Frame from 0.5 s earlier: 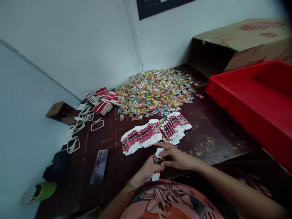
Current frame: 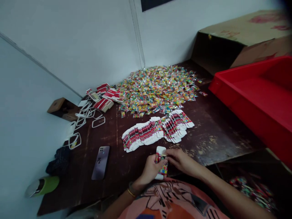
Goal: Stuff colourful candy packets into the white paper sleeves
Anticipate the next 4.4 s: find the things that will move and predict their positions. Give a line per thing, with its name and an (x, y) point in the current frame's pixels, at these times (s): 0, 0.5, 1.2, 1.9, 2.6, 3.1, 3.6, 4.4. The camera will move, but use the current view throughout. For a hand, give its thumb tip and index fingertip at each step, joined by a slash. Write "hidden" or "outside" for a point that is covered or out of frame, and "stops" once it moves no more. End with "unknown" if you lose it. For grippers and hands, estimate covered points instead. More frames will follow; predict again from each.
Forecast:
small printed paper sleeve with white flaps: (162, 163) (165, 170) (164, 171) (165, 173) (166, 173) hidden hidden (159, 155)
left hand: (167, 162)/(162, 161) (163, 169)/(162, 164) (161, 164)/(162, 160) (164, 174)/(169, 168) (164, 166)/(162, 159) unknown
right hand: (166, 159)/(166, 162) (168, 162)/(167, 162) (165, 162)/(161, 162) (165, 170)/(161, 168) (168, 171)/(162, 165) (190, 167)/(188, 161) (204, 113)/(199, 112) (196, 123)/(193, 121)

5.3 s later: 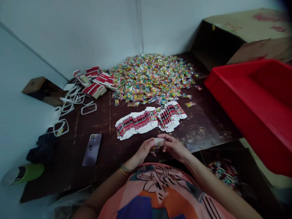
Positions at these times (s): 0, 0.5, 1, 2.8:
left hand: (156, 140)/(159, 141) (161, 145)/(163, 143) (164, 148)/(167, 144) (143, 135)/(145, 133)
right hand: (161, 142)/(158, 137) (162, 146)/(158, 141) (166, 145)/(160, 142) (190, 153)/(194, 161)

